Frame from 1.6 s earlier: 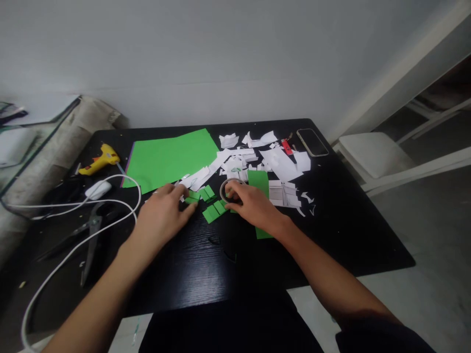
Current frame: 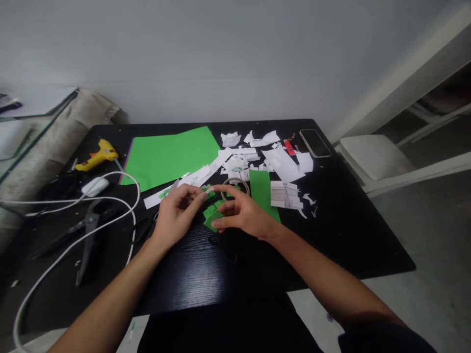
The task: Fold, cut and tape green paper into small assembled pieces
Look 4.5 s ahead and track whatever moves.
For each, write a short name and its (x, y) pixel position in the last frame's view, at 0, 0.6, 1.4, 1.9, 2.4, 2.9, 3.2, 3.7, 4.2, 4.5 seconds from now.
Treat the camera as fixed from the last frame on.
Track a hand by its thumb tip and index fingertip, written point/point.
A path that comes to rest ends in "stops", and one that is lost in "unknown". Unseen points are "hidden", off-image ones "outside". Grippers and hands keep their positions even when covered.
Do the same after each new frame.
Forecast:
folded green paper square: (208, 191) (218, 198) (217, 198) (216, 199) (217, 199) (221, 197) (217, 201) stops
small piece of white tape: (209, 190) (218, 196) (217, 196) (216, 197) (217, 197) (220, 193) (217, 198) stops
left hand: (203, 194)/(202, 198) (217, 202)/(213, 207) (213, 201)/(211, 206) (213, 200)/(211, 205) (213, 200)/(210, 206) (207, 196)/(203, 205) (215, 201)/(214, 205) (214, 202)/(215, 194) (216, 203)/(215, 206) (215, 203)/(214, 206)
right hand: (211, 228)/(209, 187) (217, 198)/(221, 193) (215, 198)/(219, 195) (215, 197)/(219, 197) (217, 195)/(219, 198) (222, 191)/(225, 193) (214, 199)/(217, 201) (216, 194)/(220, 199) (218, 193)/(221, 197) (220, 191)/(223, 194)

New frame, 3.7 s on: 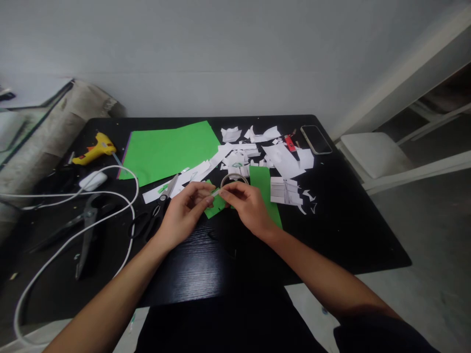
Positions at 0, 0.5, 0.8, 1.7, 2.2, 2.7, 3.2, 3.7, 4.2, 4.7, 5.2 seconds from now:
folded green paper square: (216, 195) (218, 196) (219, 196) (217, 197) (217, 197) (217, 196) (217, 197) (217, 197) (218, 198) (208, 190) (208, 189)
left hand: (213, 198)/(214, 189) (215, 199)/(214, 201) (215, 199)/(214, 202) (213, 200)/(213, 202) (213, 202)/(215, 203) (214, 202)/(216, 205) (214, 202)/(215, 205) (214, 202)/(215, 205) (214, 202)/(214, 205) (202, 193)/(200, 198) (202, 191)/(200, 195)
right hand: (216, 189)/(219, 194) (217, 188)/(221, 193) (220, 187)/(223, 190) (221, 193)/(217, 195) (220, 196)/(214, 197) (220, 197)/(214, 198) (220, 196)/(214, 198) (221, 195)/(214, 201) (221, 195)/(216, 199) (256, 170)/(247, 170) (226, 187)/(224, 183)

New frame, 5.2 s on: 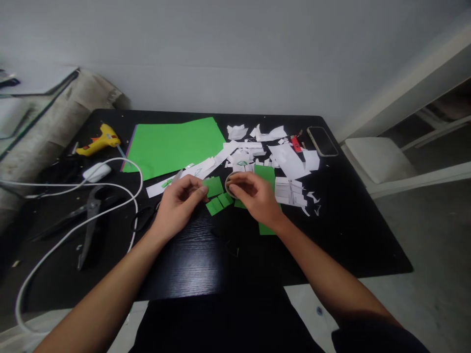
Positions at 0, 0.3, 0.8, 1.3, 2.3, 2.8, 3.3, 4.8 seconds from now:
black-handled scissors: (155, 209) (155, 209) (155, 209) (155, 209) (163, 199) (155, 186) (168, 191) (203, 178)
roll of tape: (238, 185) (238, 185) (238, 185) (239, 183) (242, 179) (237, 189) (234, 191) (220, 214)
folded green paper square: (213, 186) (221, 193) (233, 186) (223, 194) (193, 216) stops
left hand: (207, 188)/(205, 191) (214, 192)/(212, 196) (189, 183)/(190, 181) (218, 195)/(215, 200) (159, 218)/(148, 215) (151, 208)/(142, 207) (175, 215)/(152, 199) (214, 200)/(196, 191)
right hand: (231, 185)/(230, 181) (222, 196)/(224, 182) (229, 193)/(229, 182) (220, 202)/(225, 181) (237, 186)/(233, 160) (239, 180)/(226, 169) (229, 200)/(225, 177) (220, 234)/(216, 189)

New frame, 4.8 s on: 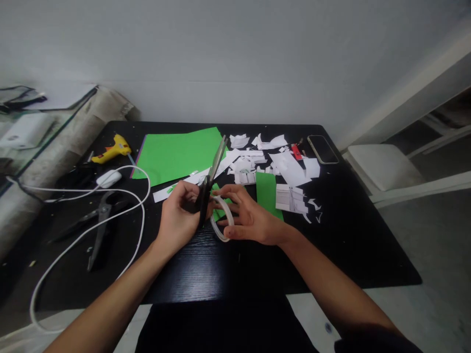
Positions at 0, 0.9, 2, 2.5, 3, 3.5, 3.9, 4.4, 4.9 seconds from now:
black-handled scissors: (207, 185) (185, 190) (190, 209) (176, 192) stops
roll of tape: (222, 219) (226, 205) (227, 205) (241, 195) (246, 196) stops
folded green paper square: (197, 221) (197, 221) (197, 221) (197, 221) (197, 221) (197, 221) (198, 221) (209, 214) (218, 205)
left hand: (216, 205)/(200, 197) (195, 209)/(176, 203) (164, 223)/(164, 217) (172, 206)/(156, 207) (183, 201)/(181, 199) (208, 203)/(206, 208) (196, 216)/(186, 211) (201, 219)/(196, 206) (209, 205)/(206, 205)
right hand: (222, 238)/(218, 195) (226, 224)/(224, 182) (227, 226)/(219, 192) (237, 208)/(229, 183) (221, 214)/(214, 196) (218, 221)/(209, 194) (224, 204)/(220, 190) (215, 211)/(214, 205) (220, 205)/(221, 204)

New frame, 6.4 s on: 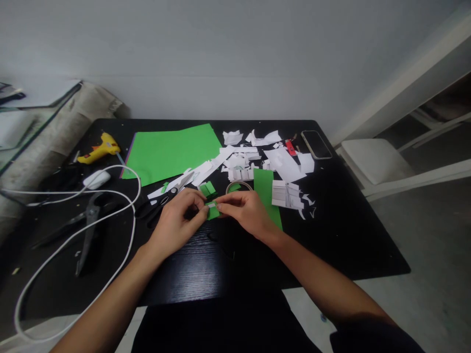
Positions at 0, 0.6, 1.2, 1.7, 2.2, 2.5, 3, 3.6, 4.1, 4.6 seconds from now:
folded green paper square: (212, 209) (212, 210) (217, 206) (219, 206) (217, 204) (216, 203) (216, 204) (216, 203) (215, 203) (216, 199)
left hand: (206, 206)/(203, 213) (210, 207)/(203, 214) (216, 201)/(211, 207) (212, 204)/(212, 206) (212, 205)/(211, 209) (212, 206)/(213, 206) (213, 206)/(216, 207) (212, 206)/(214, 208) (212, 206)/(213, 206) (208, 202)/(209, 204)
right hand: (214, 206)/(212, 203) (211, 206)/(212, 206) (216, 201)/(219, 198) (215, 200)/(219, 196) (220, 197)/(225, 198) (219, 200)/(214, 203) (218, 201)/(212, 204) (219, 200)/(213, 205) (220, 201)/(213, 204) (238, 183)/(233, 187)

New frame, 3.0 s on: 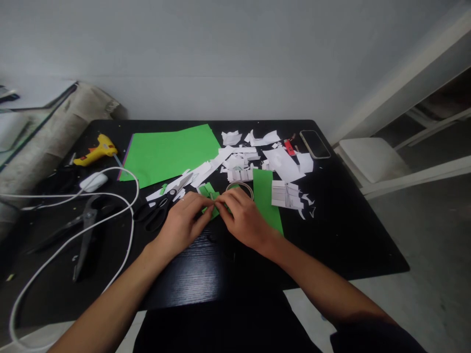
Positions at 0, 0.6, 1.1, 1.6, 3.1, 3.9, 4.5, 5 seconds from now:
folded green paper square: (216, 205) (215, 204) (215, 204) (216, 200) (195, 181) (197, 184) (193, 180) (192, 186)
left hand: (212, 208)/(215, 208) (212, 207)/(214, 209) (211, 207)/(212, 208) (207, 204)/(208, 205) (193, 185)/(192, 193) (193, 186)/(191, 190) (192, 187)/(186, 190) (190, 189)/(179, 198)
right hand: (218, 202)/(212, 206) (219, 201)/(213, 207) (219, 202)/(213, 205) (237, 184)/(232, 188) (216, 209)/(210, 198) (215, 213)/(215, 206) (213, 209)/(216, 200) (212, 222)/(209, 211)

